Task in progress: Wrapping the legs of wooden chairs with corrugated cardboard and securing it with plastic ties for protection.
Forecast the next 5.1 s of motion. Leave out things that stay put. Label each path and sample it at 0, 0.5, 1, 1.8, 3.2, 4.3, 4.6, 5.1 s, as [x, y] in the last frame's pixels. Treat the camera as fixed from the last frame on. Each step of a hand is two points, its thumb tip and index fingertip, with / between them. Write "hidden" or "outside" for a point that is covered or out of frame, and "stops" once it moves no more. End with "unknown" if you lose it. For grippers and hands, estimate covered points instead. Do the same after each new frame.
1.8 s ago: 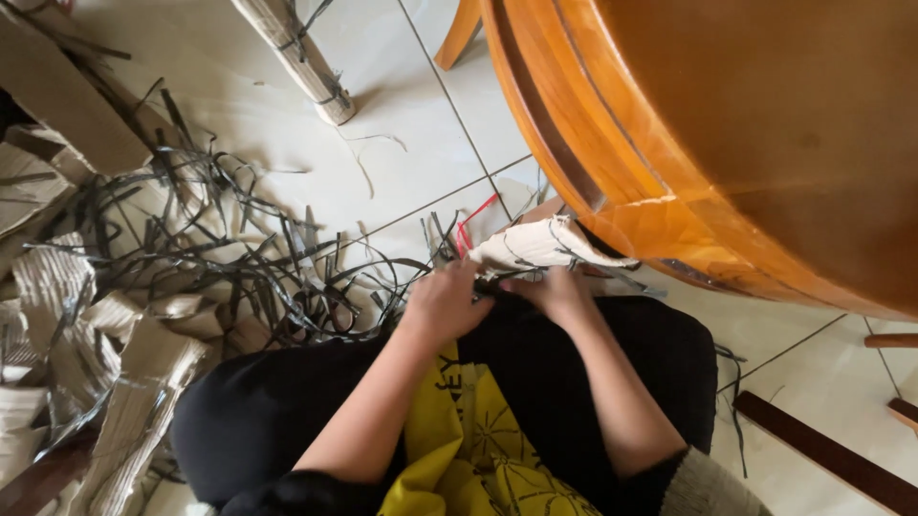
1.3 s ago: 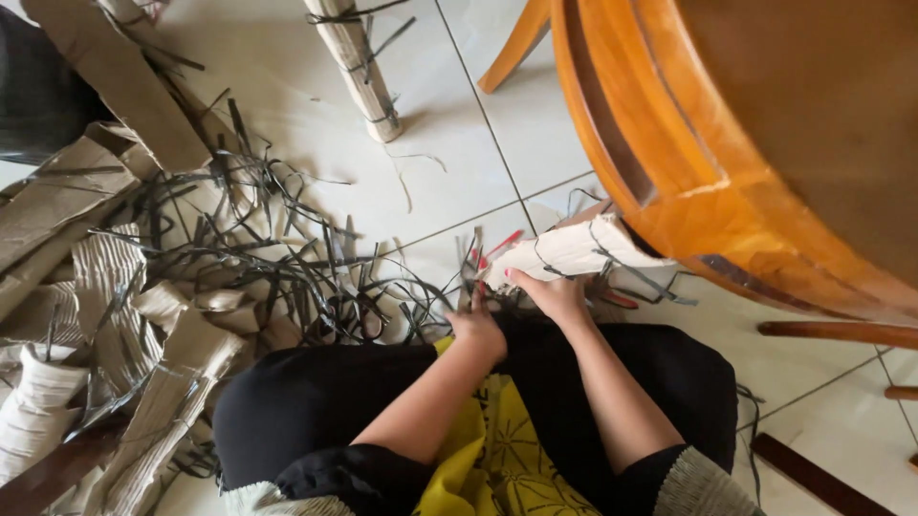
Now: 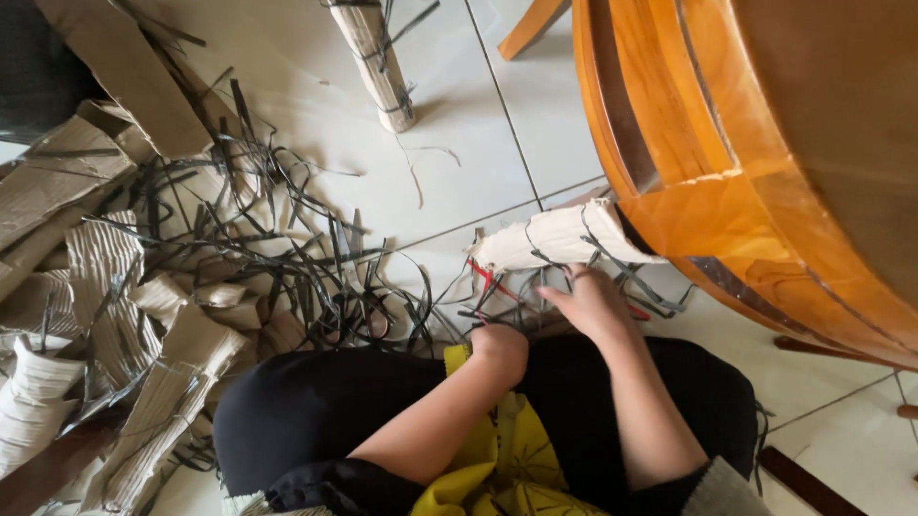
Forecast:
black plastic tie: [528, 318] [549, 320] [588, 305] [507, 241] [505, 262] [514, 260] [515, 265] [522, 252]
left hand: [509, 350]/[505, 353] [517, 358]/[517, 370] [529, 358]/[537, 339] [469, 197]/[487, 212] [514, 296]/[521, 299] [514, 275]/[507, 282] [504, 278]/[513, 295] [502, 249]/[511, 268]
right hand: [534, 289]/[556, 268] [554, 302]/[559, 304] [633, 272]/[627, 271] [554, 232]/[555, 232] [519, 310]/[521, 293] [530, 292]/[520, 300] [542, 290]/[538, 276] [581, 264]/[575, 269]

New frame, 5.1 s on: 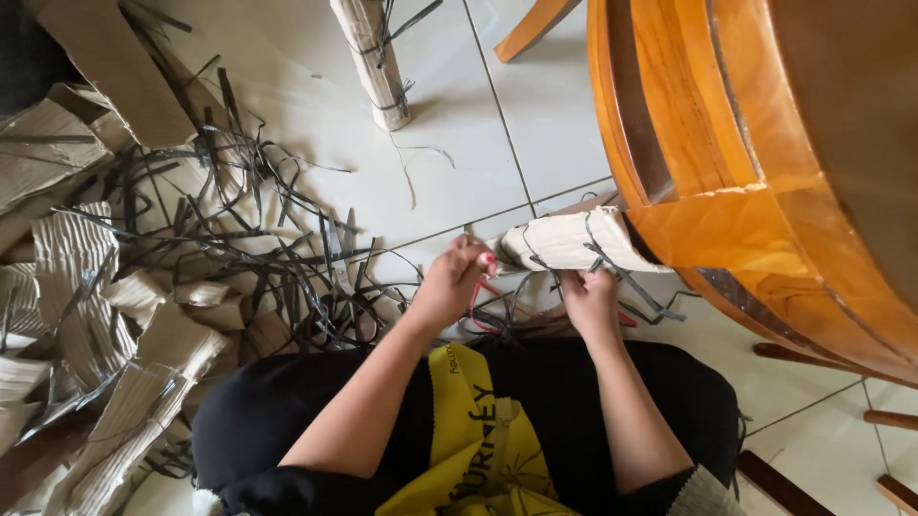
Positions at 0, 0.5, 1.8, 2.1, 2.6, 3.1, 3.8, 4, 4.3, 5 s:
left hand: [489, 256]/[497, 275] [509, 275]/[503, 277] [524, 295]/[516, 289] [518, 292]/[509, 286] [512, 295]/[508, 292] [512, 297]/[508, 294] [508, 285]/[499, 286] [500, 275]/[489, 272] [498, 275]/[485, 271] [518, 450]/[511, 449]
right hand: [565, 271]/[559, 276] [553, 292]/[551, 288] [517, 296]/[522, 294] [519, 295]/[519, 299] [523, 294]/[525, 286] [533, 287]/[545, 296] [520, 295]/[528, 289] [545, 298]/[546, 300] [553, 301]/[573, 278] [484, 311]/[481, 301]

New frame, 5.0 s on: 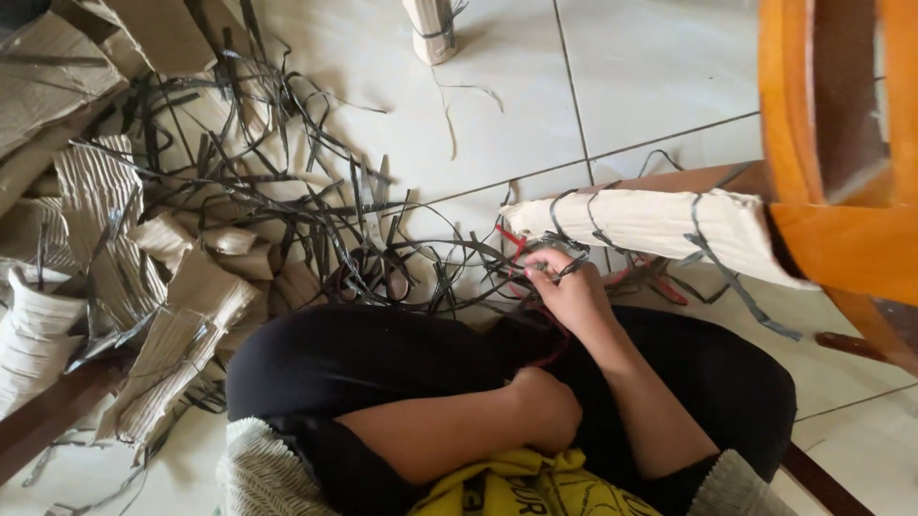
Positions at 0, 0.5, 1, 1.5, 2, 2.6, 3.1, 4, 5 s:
red plastic tie: [552, 344] [556, 335] [553, 345] [547, 346] [537, 321] [597, 305] [567, 179] [541, 251] [541, 256]
left hand: [554, 426]/[545, 423] [555, 418]/[540, 417] [554, 425]/[544, 410] [552, 414]/[542, 402] [546, 403]/[537, 397] [492, 280]/[486, 288] [556, 185]/[554, 188] [533, 247]/[529, 240] [552, 267]/[546, 262]
right hand: [530, 279]/[527, 268] [526, 275]/[526, 270] [538, 293]/[533, 300] [522, 282]/[527, 285] [559, 312]/[557, 318] [644, 268]/[646, 265] [635, 241]/[634, 252] [574, 266]/[579, 292] [564, 271]/[561, 274]

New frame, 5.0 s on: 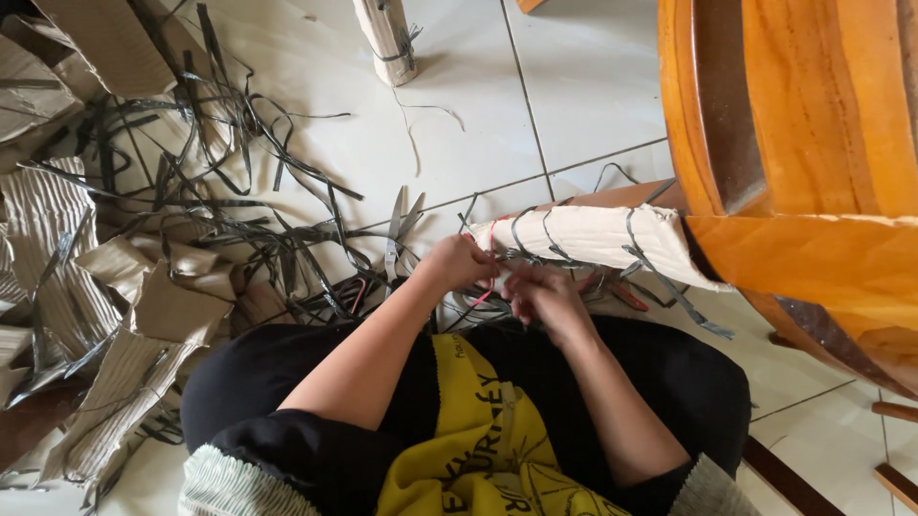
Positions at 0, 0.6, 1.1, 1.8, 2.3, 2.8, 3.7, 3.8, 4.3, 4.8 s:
red plastic tie: [491, 265] [495, 268] [495, 255] [494, 247] [491, 242] [491, 250] stops
right hand: [512, 279]/[510, 282] [510, 275]/[515, 273] [505, 281]/[507, 274] [500, 254]/[510, 257] [501, 258]/[501, 277] [497, 275]/[497, 289] [502, 267]/[497, 266] [508, 267]/[499, 267] [501, 268]/[506, 275] [505, 260]/[501, 267]

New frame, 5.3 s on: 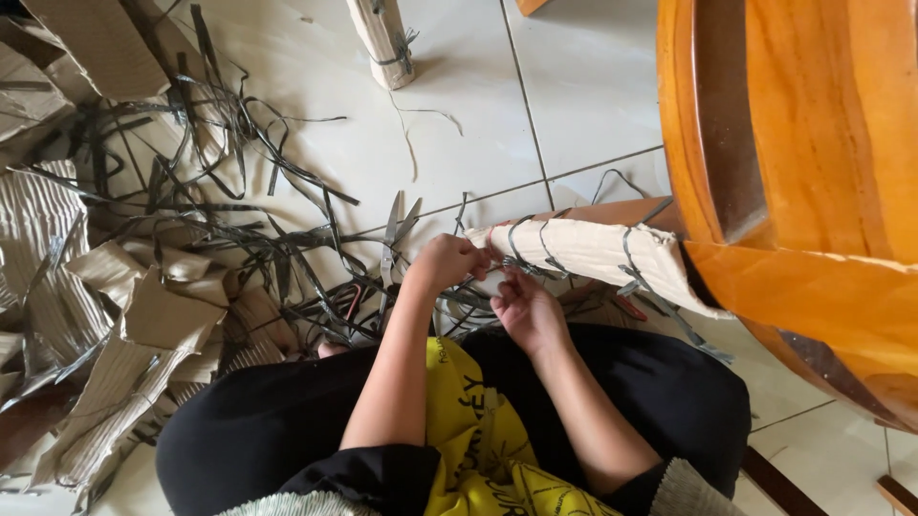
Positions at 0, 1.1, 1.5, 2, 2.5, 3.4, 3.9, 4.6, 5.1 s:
left hand: [488, 262]/[488, 272] [478, 229]/[478, 238] [498, 263]/[496, 259] [502, 265]/[499, 256] [502, 263]/[498, 255] [501, 261]/[492, 256] stops
right hand: [516, 266]/[514, 269] [536, 264]/[533, 274] [508, 265]/[513, 275] [505, 270]/[508, 273] [494, 275]/[501, 274] [499, 263]/[510, 275] [510, 269]/[518, 280] [500, 268]/[504, 289] [496, 271]/[497, 288]

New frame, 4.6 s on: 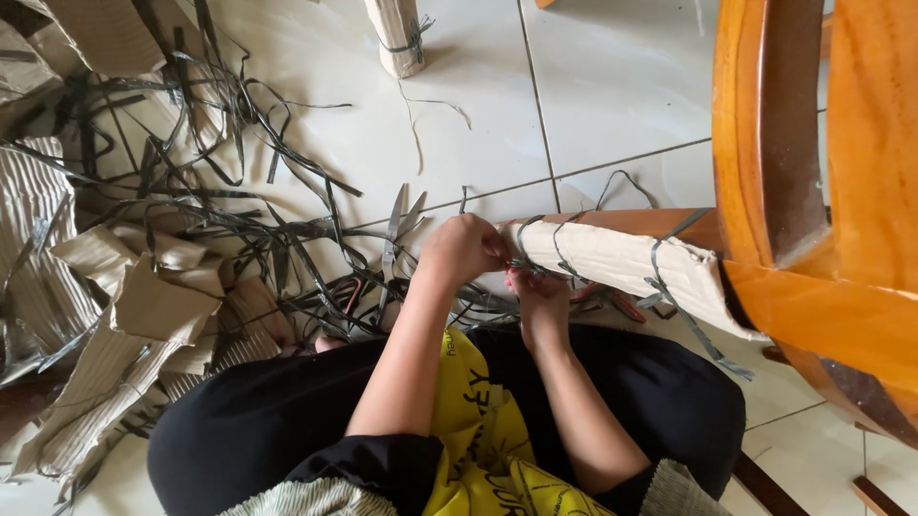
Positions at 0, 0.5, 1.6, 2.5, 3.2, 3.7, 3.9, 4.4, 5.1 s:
wooden chair with round seat: [822, 222] [822, 222] [822, 222] [822, 222] [822, 222] outside outside outside outside
left hand: [506, 266]/[500, 254] [506, 267]/[496, 260] [479, 283]/[479, 284] [587, 442]/[569, 451] [817, 492]/[825, 473] [839, 405]/[824, 396] [837, 390]/[819, 387] [844, 373]/[825, 370] [840, 278]/[800, 284]
right hand: [508, 269]/[510, 291] [503, 272]/[503, 290] [481, 315]/[482, 310] [588, 349]/[588, 353] [783, 372]/[788, 349] [804, 298]/[857, 284] [802, 288]/[856, 280] [771, 292]/[839, 292] [733, 285]/[782, 318]

